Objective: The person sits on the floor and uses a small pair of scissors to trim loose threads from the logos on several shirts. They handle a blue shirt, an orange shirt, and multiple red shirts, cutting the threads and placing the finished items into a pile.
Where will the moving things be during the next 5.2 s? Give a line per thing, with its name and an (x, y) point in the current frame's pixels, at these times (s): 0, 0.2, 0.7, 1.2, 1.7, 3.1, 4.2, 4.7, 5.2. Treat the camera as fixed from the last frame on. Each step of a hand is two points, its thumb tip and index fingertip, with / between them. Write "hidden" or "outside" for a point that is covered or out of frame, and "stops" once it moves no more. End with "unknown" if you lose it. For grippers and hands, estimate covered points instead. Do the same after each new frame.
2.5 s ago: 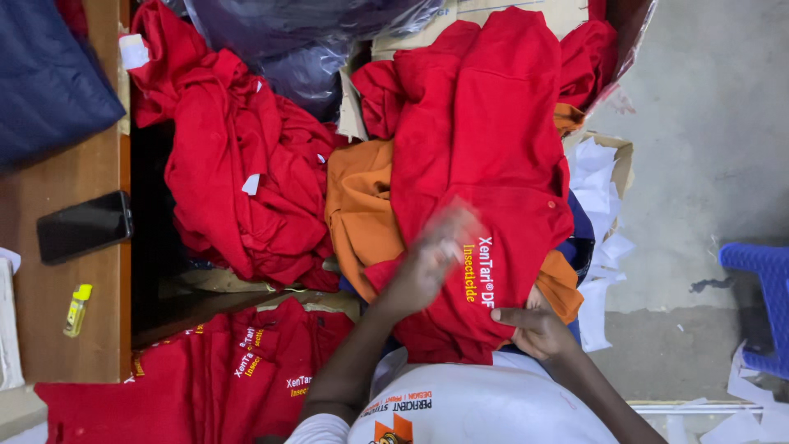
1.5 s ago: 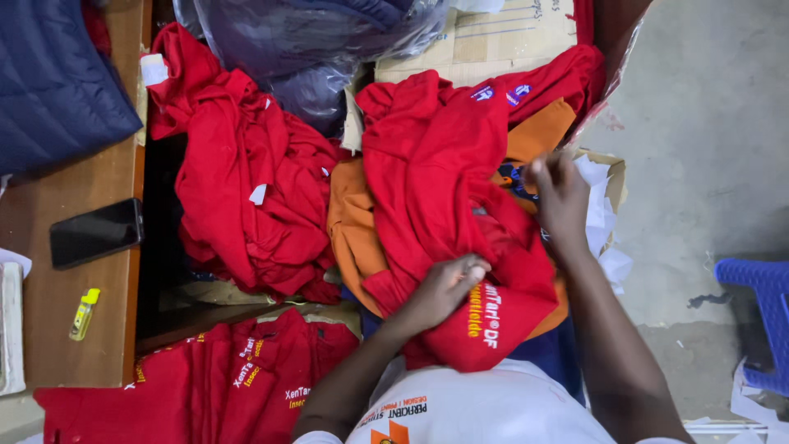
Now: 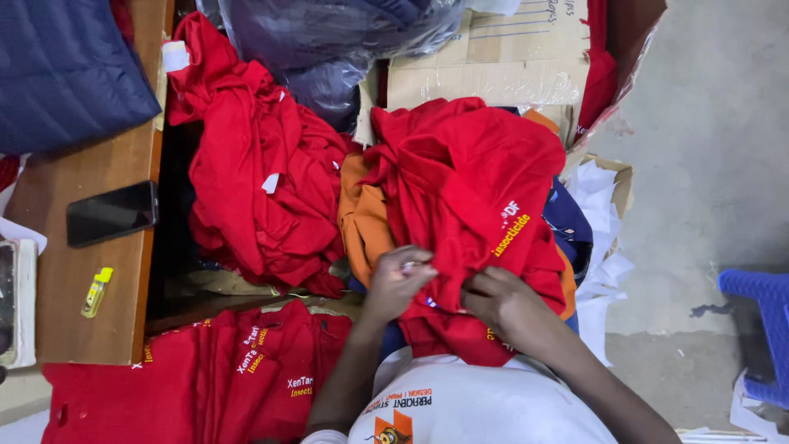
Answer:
red polo shirt with XenTari logo: (469, 222) (438, 230) (440, 230) (461, 231) (467, 227) (460, 224) stops
small thread scissors: (413, 265) (292, 274) (294, 287) (356, 297) (437, 309) (466, 277) (473, 275) stops
left hand: (432, 274)/(424, 258) (397, 272)/(391, 257) (324, 233)/(323, 220) (346, 182)/(349, 158) (465, 304)/(461, 269) (467, 284)/(462, 248) (471, 285)/(473, 260) stops
right hand: (463, 309)/(458, 305) (482, 286)/(468, 279) (482, 159)/(492, 154) (530, 284)/(538, 303) (525, 293)/(516, 264) (498, 262)/(488, 247) (500, 280)/(501, 261) stops

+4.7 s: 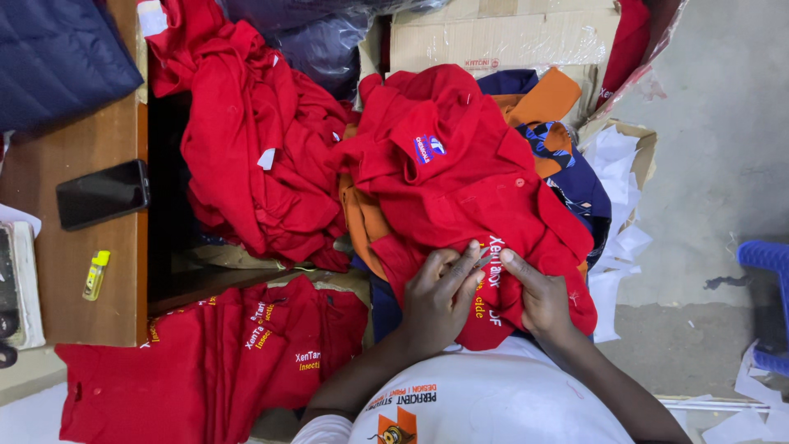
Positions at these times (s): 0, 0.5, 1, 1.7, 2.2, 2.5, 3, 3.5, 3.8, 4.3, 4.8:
right hand: (510, 262)/(511, 243) (505, 260)/(507, 241) (507, 262)/(508, 244) (506, 253)/(506, 233) (516, 251)/(516, 234) (515, 251)/(516, 233) (514, 247)/(518, 228) (519, 251)/(525, 235) (519, 258)/(524, 244) stops

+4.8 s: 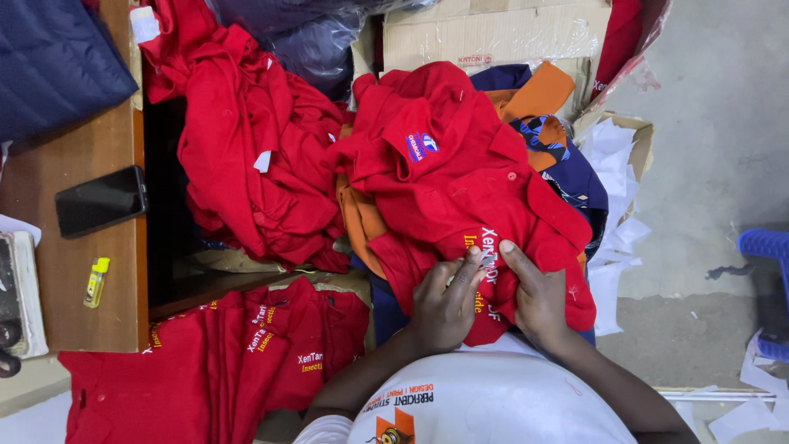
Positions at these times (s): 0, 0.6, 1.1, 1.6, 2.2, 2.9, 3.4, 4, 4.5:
right hand: (514, 249)/(520, 232) (510, 249)/(516, 225) (504, 241)/(514, 209) (501, 253)/(511, 227) (496, 254)/(509, 228) (502, 250)/(516, 223) (519, 243)/(531, 212) (519, 248)/(531, 222) (517, 238)/(529, 208)

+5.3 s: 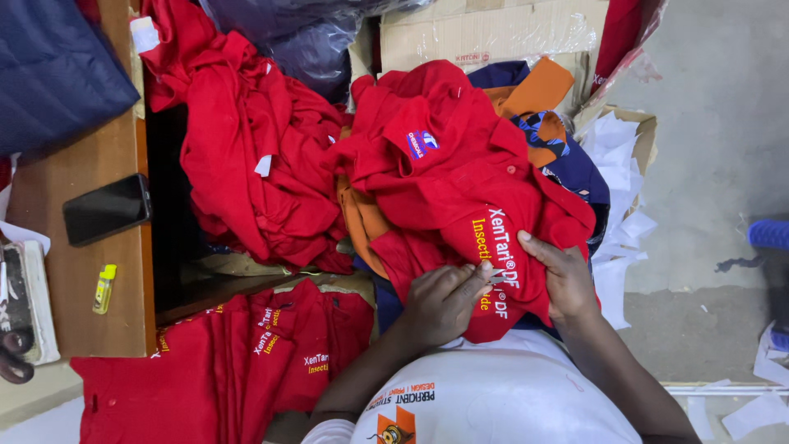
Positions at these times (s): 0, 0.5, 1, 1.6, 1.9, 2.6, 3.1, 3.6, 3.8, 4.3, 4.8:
small thread scissors: (492, 276) (491, 277) (494, 270) (492, 272) (491, 272) (455, 249) (484, 274) stops
left hand: (488, 285)/(492, 268) (478, 284)/(489, 273) (488, 284)/(495, 266) (486, 282)/(493, 270) (485, 285)/(490, 267) (472, 250)/(474, 229) (478, 286)/(483, 265) (478, 289)/(483, 269) (480, 288)/(485, 267) stops
right hand: (520, 244)/(524, 220) (517, 244)/(520, 222) (515, 237)/(530, 202) (522, 236)/(531, 203) (523, 234)/(531, 201) (490, 276)/(493, 254) (524, 269)/(521, 240) (540, 268)/(539, 246) (539, 268)/(538, 244) (544, 272)/(542, 250) (541, 272)/(539, 252)

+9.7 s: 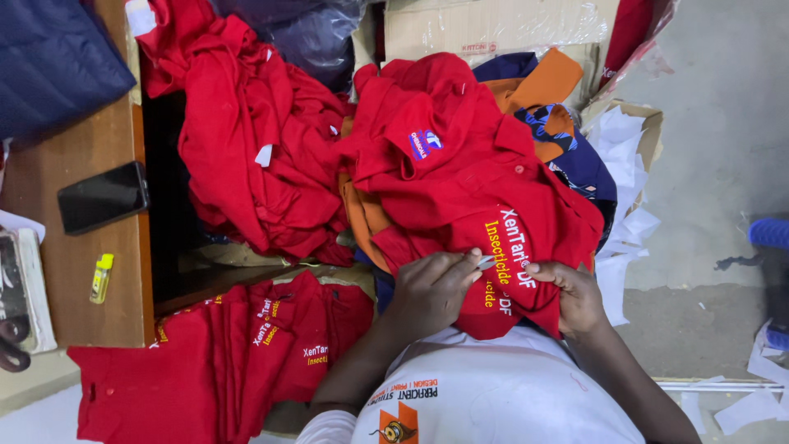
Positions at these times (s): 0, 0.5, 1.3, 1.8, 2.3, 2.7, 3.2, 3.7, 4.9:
small thread scissors: (485, 263) (493, 276) (489, 275) (494, 274) (490, 273) (480, 261) stops
left hand: (477, 273)/(480, 258) (486, 290)/(489, 269) (484, 288)/(488, 264) (486, 283)/(490, 269) (483, 278)/(488, 269) (477, 275)/(482, 252) stops
right hand: (543, 278)/(540, 251) (541, 272)/(544, 243) (548, 270)/(549, 247) (535, 269)/(536, 247) (545, 278)/(543, 254) (544, 288)/(537, 260) (532, 291)/(529, 282) (546, 284)/(539, 263) (539, 288)/(533, 271)

